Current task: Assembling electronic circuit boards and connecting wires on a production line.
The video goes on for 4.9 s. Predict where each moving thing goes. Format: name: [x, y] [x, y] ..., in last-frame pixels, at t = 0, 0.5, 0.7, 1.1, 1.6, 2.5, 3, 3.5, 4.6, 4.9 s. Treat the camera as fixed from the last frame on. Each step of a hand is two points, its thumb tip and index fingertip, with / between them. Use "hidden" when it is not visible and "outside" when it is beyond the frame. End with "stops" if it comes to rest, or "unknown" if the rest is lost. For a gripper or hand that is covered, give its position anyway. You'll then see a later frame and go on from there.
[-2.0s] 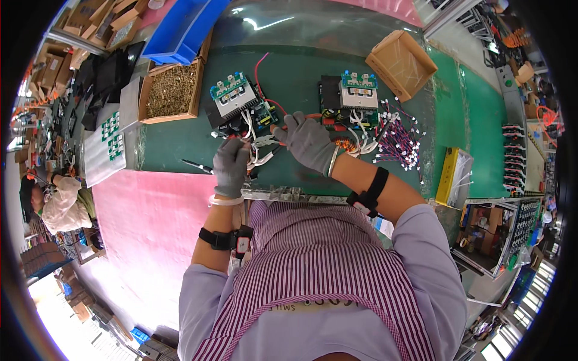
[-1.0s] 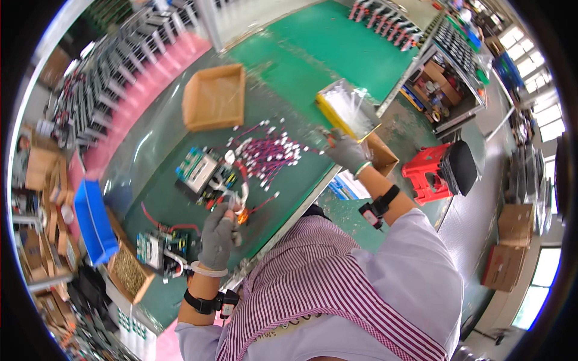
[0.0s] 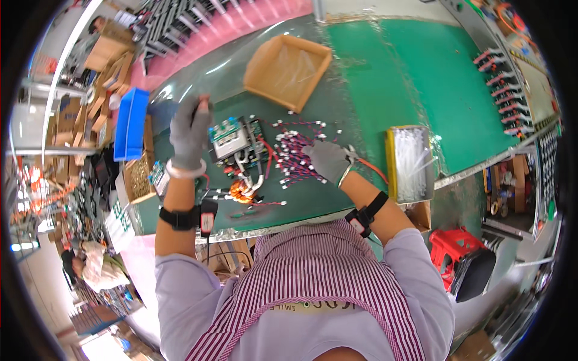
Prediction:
circuit board assembly with copper coil: [161, 179] [161, 179] [161, 179] [161, 179] [161, 179] [161, 179] [161, 179] [161, 179] [168, 183] [174, 180]
twisted wire with white connectors: hidden hidden [295, 121] [299, 118] [275, 166] [270, 165] [269, 166] [270, 166] hidden hidden
left hand: [207, 107]/[210, 103] [247, 194]/[245, 181] [263, 183]/[257, 160] [265, 177]/[262, 155] [262, 186]/[259, 174] [261, 168]/[257, 166] [262, 167]/[256, 162] [261, 167]/[256, 164] [189, 208]/[184, 202] [185, 192]/[183, 189]
right hand: [315, 154]/[314, 153] [315, 131]/[314, 126] [314, 133]/[312, 126] [317, 132]/[314, 120] [276, 156]/[276, 155] [271, 164]/[272, 158] [275, 164]/[272, 160] [280, 170]/[273, 164] [290, 118]/[290, 113] [234, 129]/[230, 122]

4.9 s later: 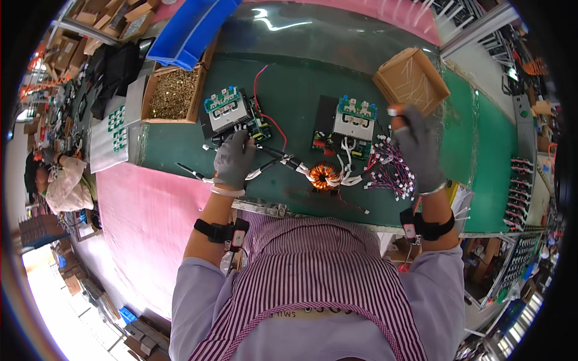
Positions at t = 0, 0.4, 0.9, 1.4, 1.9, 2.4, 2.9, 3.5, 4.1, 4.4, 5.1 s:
circuit board assembly with copper coil: [234, 119] [235, 118] [235, 121] [233, 121] [230, 122] [232, 115] [204, 162] [446, 318] [483, 295] [497, 247] [504, 161]
circuit board assembly with copper coil: [347, 132] [347, 132] [347, 132] [347, 132] [344, 131] [350, 129] outside outside [421, 357] [476, 313] [524, 214]
twisted wire with white connectors: [390, 128] [266, 129] [267, 128] [267, 130] [293, 110] [282, 97] hidden hidden hidden hidden hidden
left hand: [252, 142]/[247, 136] [266, 135]/[256, 134] [266, 140]/[259, 133] [267, 141]/[259, 135] [254, 173]/[251, 155] [227, 139]/[226, 126] [136, 177]/[164, 154] [466, 318]/[463, 312] [497, 275]/[496, 277] [509, 228]/[510, 226] [498, 150]/[494, 147]
right hand: [395, 123]/[393, 113] [272, 126]/[274, 123] [274, 126]/[271, 127] [273, 127]/[271, 128] [310, 169]/[313, 154] [320, 180]/[311, 153] outside/[473, 359] outside [429, 354]/[434, 355] [478, 312]/[487, 307] [518, 209]/[518, 202]

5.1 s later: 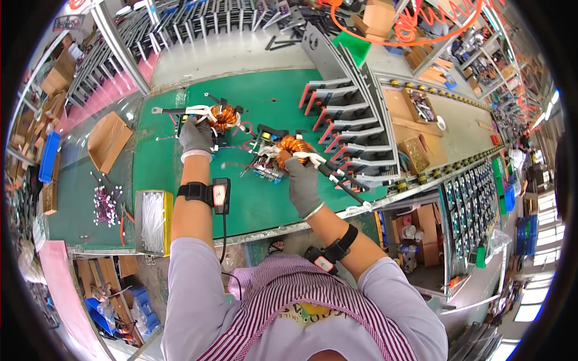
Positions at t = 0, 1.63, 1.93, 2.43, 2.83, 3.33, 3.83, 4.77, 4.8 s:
circuit board assembly with copper coil: [210, 125] [374, 178] hidden hidden hidden hidden hidden hidden hidden
circuit board assembly with copper coil: [275, 155] [379, 197] hidden hidden hidden hidden hidden hidden hidden
left hand: [201, 121]/[196, 122] [396, 241]/[402, 229] [426, 268]/[429, 265] [456, 285]/[458, 287] [446, 297]/[446, 294] [452, 294]/[453, 293] stops
right hand: [287, 157]/[290, 147] [408, 270]/[400, 272] [407, 299]/[403, 298] [379, 326]/[379, 326] [375, 322]/[376, 323] [388, 299]/[386, 297] [386, 301]/[384, 298] [398, 335]/[394, 331] [401, 336]/[396, 333]

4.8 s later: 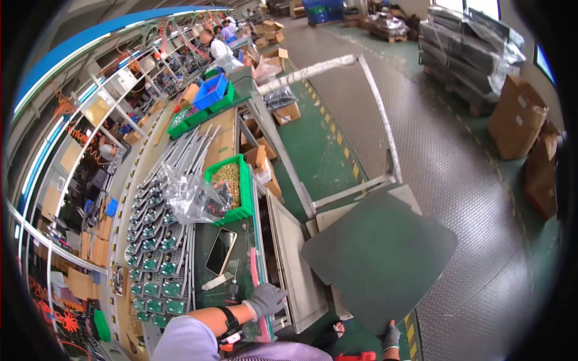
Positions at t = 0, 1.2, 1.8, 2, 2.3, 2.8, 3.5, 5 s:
dark green pallet board: [379, 257] [349, 289] [360, 272] [364, 276] [366, 276] [366, 275] [371, 275] [374, 265]
left hand: [284, 302]/[281, 297] [337, 302]/[341, 314] [359, 265]/[363, 280] [363, 268]/[366, 285] [368, 271]/[371, 289] [368, 269]/[374, 288] [376, 274]/[388, 286] [395, 274]/[401, 286]
right hand: [393, 319]/[388, 318] outside/[353, 346] [371, 335]/[380, 318] [376, 334]/[384, 320] [377, 336]/[385, 324] [374, 336]/[384, 327] [385, 335]/[394, 325] [385, 337]/[400, 323]

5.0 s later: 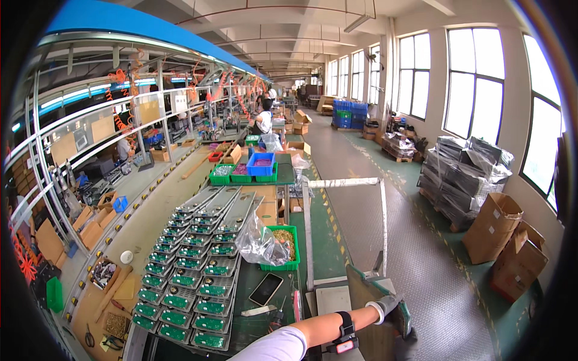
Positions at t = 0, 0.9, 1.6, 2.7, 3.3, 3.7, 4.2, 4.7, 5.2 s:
dark green pallet board: [376, 311] [378, 310] [379, 313] [380, 319] [382, 322] [383, 322] [380, 327] [358, 302] [155, 265]
left hand: [403, 293]/[404, 304] [404, 294]/[406, 303] [405, 296]/[406, 306] [404, 295]/[404, 305] [401, 275]/[397, 285] [409, 273]/[404, 282] [397, 281]/[393, 289] [343, 308]/[335, 306] [115, 339]/[113, 331]
right hand: [397, 334]/[403, 327] [401, 335]/[405, 326] [399, 335]/[405, 329] [400, 336]/[405, 329] outside outside outside [379, 328]/[383, 326] [345, 271]/[347, 264]

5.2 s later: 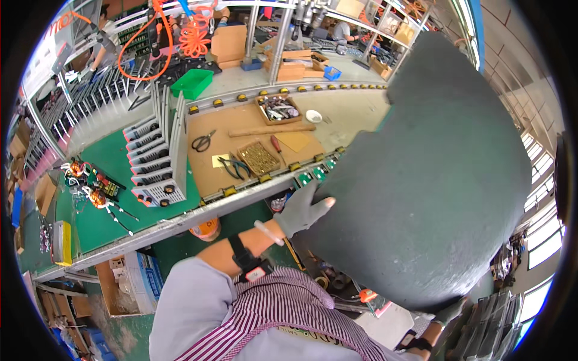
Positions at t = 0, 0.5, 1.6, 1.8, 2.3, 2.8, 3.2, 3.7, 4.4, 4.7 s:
dark green pallet board: [424, 185] [302, 124] [255, 137] stops
pair of grey metal chassis panels: [172, 167] [172, 167] [179, 151] [178, 159] [189, 169] [194, 155] [275, 124] [298, 126] stops
left hand: [332, 203]/[323, 189] [230, 165]/[230, 169] [188, 166]/[178, 155] [178, 189]/[166, 172] [165, 198]/[164, 182] [169, 180]/[169, 173] [169, 167]/[164, 149] [173, 147]/[171, 134] [164, 142]/[161, 131] [166, 138]/[162, 130]
right hand: [467, 297]/[465, 293] [403, 131]/[404, 131] [282, 126]/[280, 125] [236, 144]/[237, 137] [178, 171]/[194, 153] [196, 153]/[202, 139] [281, 123]/[283, 108] [308, 124]/[307, 112] stops

